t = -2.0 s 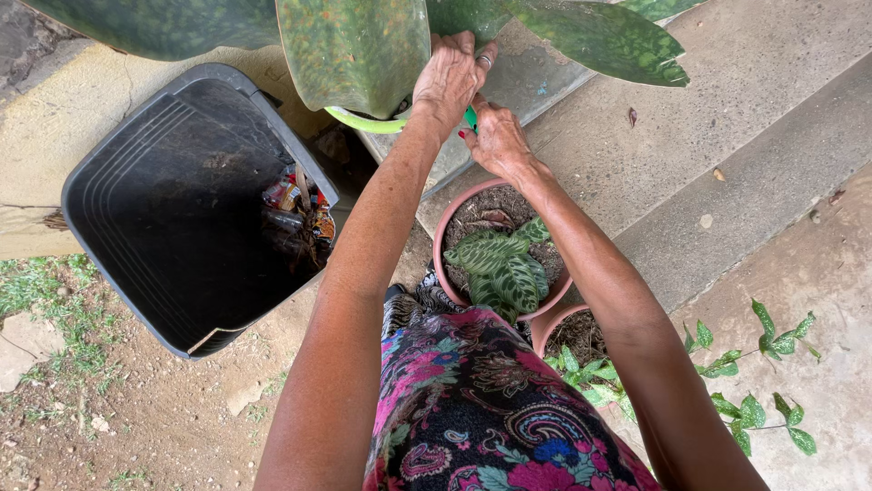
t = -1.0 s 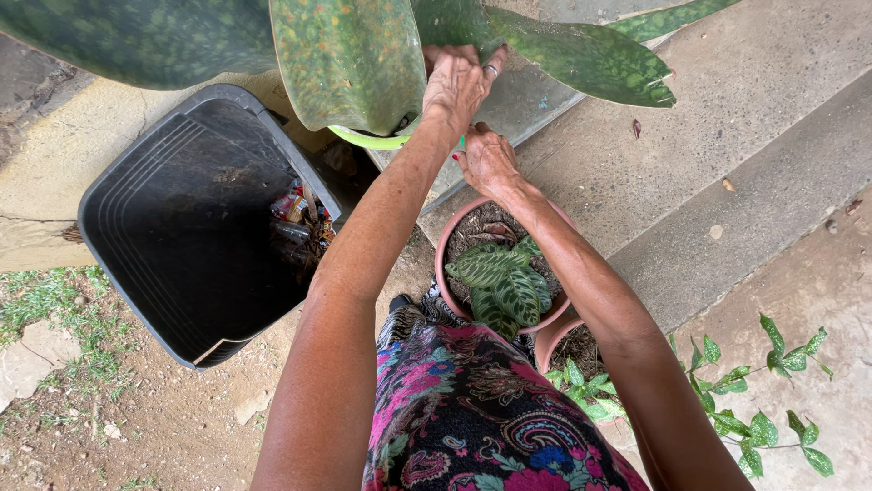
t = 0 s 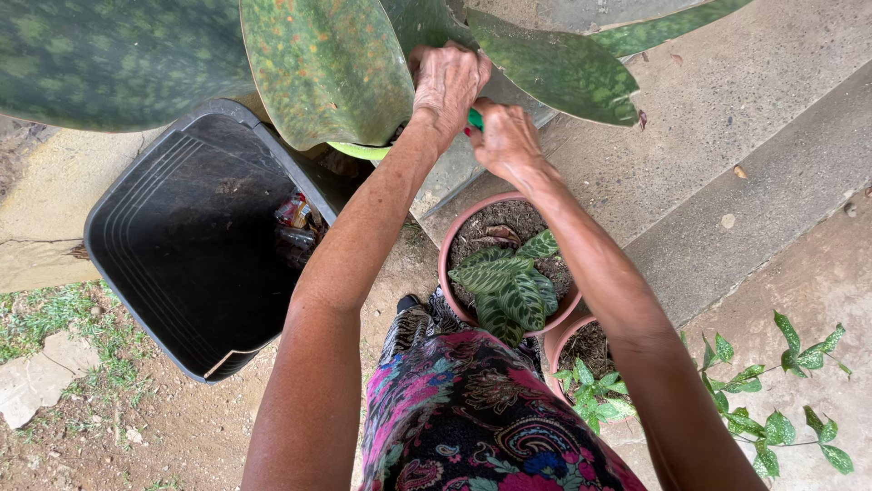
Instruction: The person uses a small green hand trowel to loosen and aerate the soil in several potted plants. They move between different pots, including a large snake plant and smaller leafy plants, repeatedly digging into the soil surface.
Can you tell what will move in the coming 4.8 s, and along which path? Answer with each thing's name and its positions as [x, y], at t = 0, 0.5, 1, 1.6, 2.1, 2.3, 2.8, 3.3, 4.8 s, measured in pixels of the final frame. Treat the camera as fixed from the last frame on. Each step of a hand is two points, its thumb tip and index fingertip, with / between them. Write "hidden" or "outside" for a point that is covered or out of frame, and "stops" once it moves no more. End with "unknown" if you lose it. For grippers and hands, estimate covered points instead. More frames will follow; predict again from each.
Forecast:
small green hand trowel: [474, 119] [460, 127] [456, 122] [467, 114] [457, 121] [465, 109] [461, 112] stops
left hand: [452, 91]/[459, 68] [461, 86]/[467, 60] [455, 82]/[465, 60] [459, 70]/[469, 53] [458, 64]/[470, 50] [463, 70]/[472, 47] [465, 70]/[480, 47] [459, 69]/[476, 49] [464, 68]/[487, 38]
right hand: [487, 135]/[476, 115] [480, 153]/[468, 122] [479, 118]/[478, 115] [493, 145]/[487, 119] [480, 140]/[461, 110] [495, 126]/[481, 100] [478, 118]/[469, 105] [485, 132]/[474, 104] [471, 129]/[465, 106]

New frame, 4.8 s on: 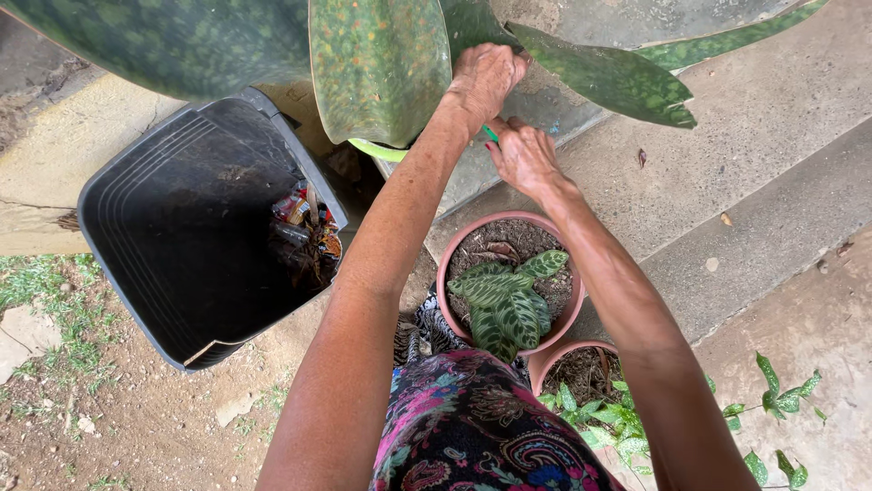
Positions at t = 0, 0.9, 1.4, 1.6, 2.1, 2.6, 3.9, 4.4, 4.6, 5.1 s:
small green hand trowel: [489, 132] [409, 222] [349, 184] [348, 176] [351, 163] [343, 161] [340, 127] [326, 124] [332, 113] [320, 137]
left hand: [491, 87]/[516, 62] [310, 161]/[319, 165] [344, 97]/[349, 99] [342, 94]/[349, 78] [308, 85]/[304, 86] [280, 86]/[247, 74] [252, 67]/[239, 49] [269, 72]/[254, 61] [265, 84]/[253, 61] [285, 71]/[277, 44]
right hand: [494, 145]/[490, 122] [443, 269]/[436, 237] [379, 236]/[359, 197] [371, 229]/[356, 196] [364, 211]/[356, 175] [349, 203]/[340, 172] [353, 166]/[348, 133] [338, 165]/[342, 150] [347, 155]/[347, 159] [335, 200]/[335, 160]

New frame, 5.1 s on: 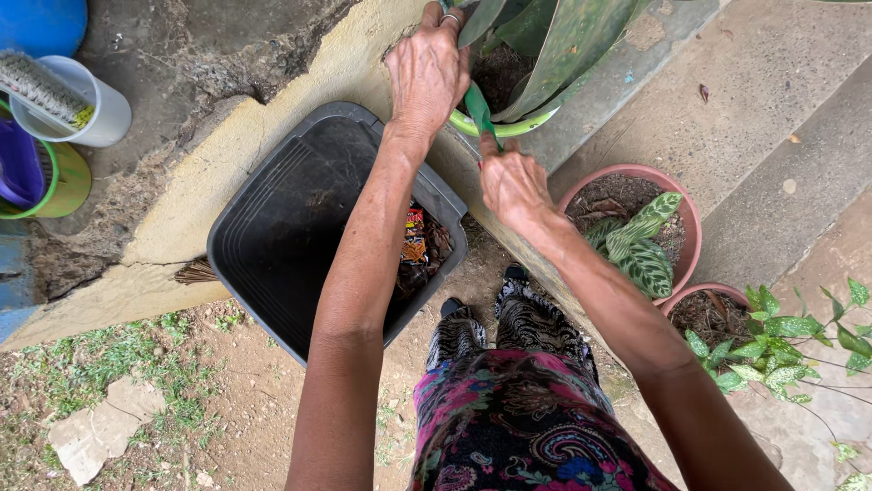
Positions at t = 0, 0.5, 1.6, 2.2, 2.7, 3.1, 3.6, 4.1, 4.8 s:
small green hand trowel: [481, 113] [476, 129] [460, 120] [705, 131] outside outside outside outside outside
left hand: [461, 50]/[457, 23] [483, 44]/[484, 11] [474, 35]/outside [459, 58]/[460, 41] [441, 82]/[445, 86] [439, 68]/[432, 72] [427, 73]/[426, 61] [430, 74]/[427, 65] [440, 65]/[435, 59]
right hand: [503, 172]/[496, 133] [499, 186]/[482, 140] [479, 168]/[468, 164] [787, 173]/[781, 138] outside outside outside outside outside

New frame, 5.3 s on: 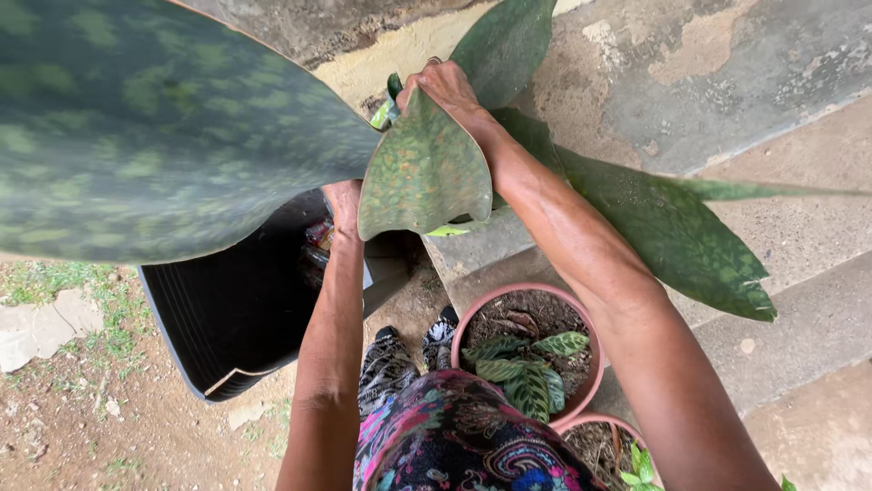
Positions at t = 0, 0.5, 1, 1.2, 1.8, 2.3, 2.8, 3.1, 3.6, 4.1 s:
small green hand trowel: hidden hidden hidden [508, 200] [575, 418] [586, 462] [594, 451] [584, 438] [579, 431] [594, 413]
left hand: [357, 152]/[356, 144] [352, 153]/[357, 142] [387, 174]/[386, 165] [379, 176]/[369, 164] [421, 287]/[422, 281] [475, 365]/[458, 336] [478, 391]/[445, 348] [474, 401]/[452, 361] [476, 407]/[454, 368] [489, 385]/[464, 350]
right hand: [415, 104]/[419, 110] [451, 135]/[443, 117] [478, 171]/[482, 162] [509, 212]/[505, 185] [587, 478]/[594, 456] outside/[589, 484] [596, 490]/[604, 471] [589, 475]/[595, 453] [583, 469]/[591, 448] [596, 450]/[602, 428]

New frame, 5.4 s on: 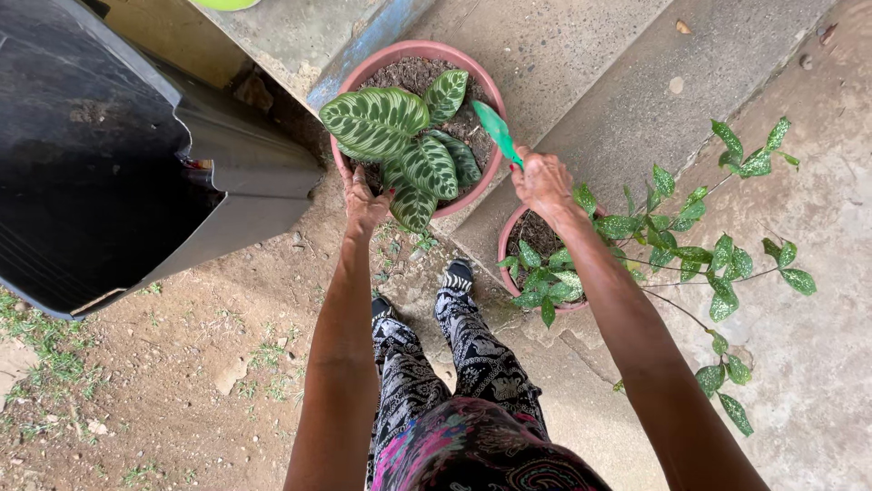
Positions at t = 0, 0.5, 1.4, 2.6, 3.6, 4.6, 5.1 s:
small green hand trowel: [500, 135] [504, 148] [500, 177] [493, 162] [490, 89] [437, 59] [407, 62]
left hand: [383, 170]/[364, 156] [474, 191]/[487, 165] [443, 169]/[448, 165] [426, 180]/[441, 166] [440, 145]/[439, 107] [362, 115]/[357, 81] [350, 150]/[338, 145]
right hand: [523, 166]/[515, 148] [527, 181]/[521, 155] [518, 200]/[512, 183] [498, 210]/[500, 187] [517, 112]/[493, 87] [492, 69]/[456, 59] [458, 60]/[425, 57]

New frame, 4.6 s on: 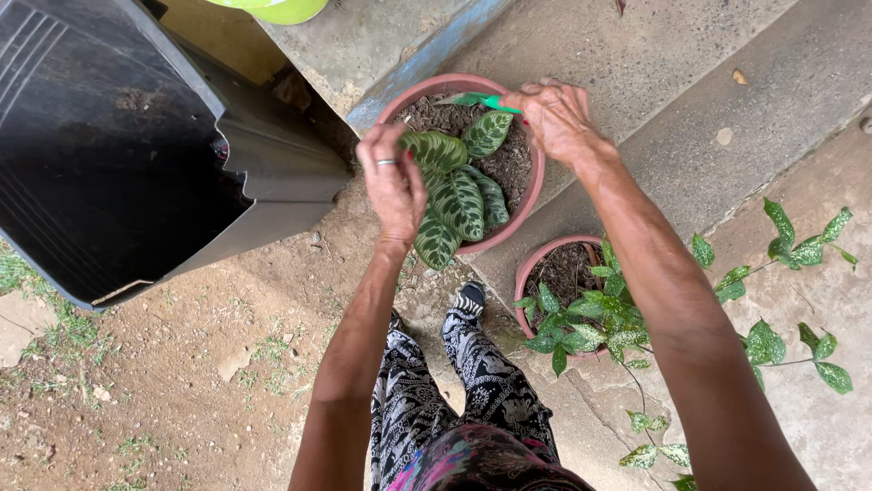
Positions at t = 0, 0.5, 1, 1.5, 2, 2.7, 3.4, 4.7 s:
small green hand trowel: [484, 101] [452, 101] [469, 109] [464, 116] [461, 120] [477, 112] [416, 133] [418, 124]
left hand: [399, 155]/[400, 125] [381, 176]/[370, 168] [415, 170]/[403, 152] [405, 178]/[411, 179] [401, 168]/[404, 179] [417, 180]/[422, 178] [454, 205]/[433, 188] [421, 178]/[423, 188]
right hand: [539, 118]/[503, 103] [506, 106]/[471, 99] [506, 104]/[486, 105] [488, 114]/[494, 121] [489, 115]/[498, 126] [511, 112]/[494, 112] [449, 137]/[452, 133] [438, 125]/[454, 135]

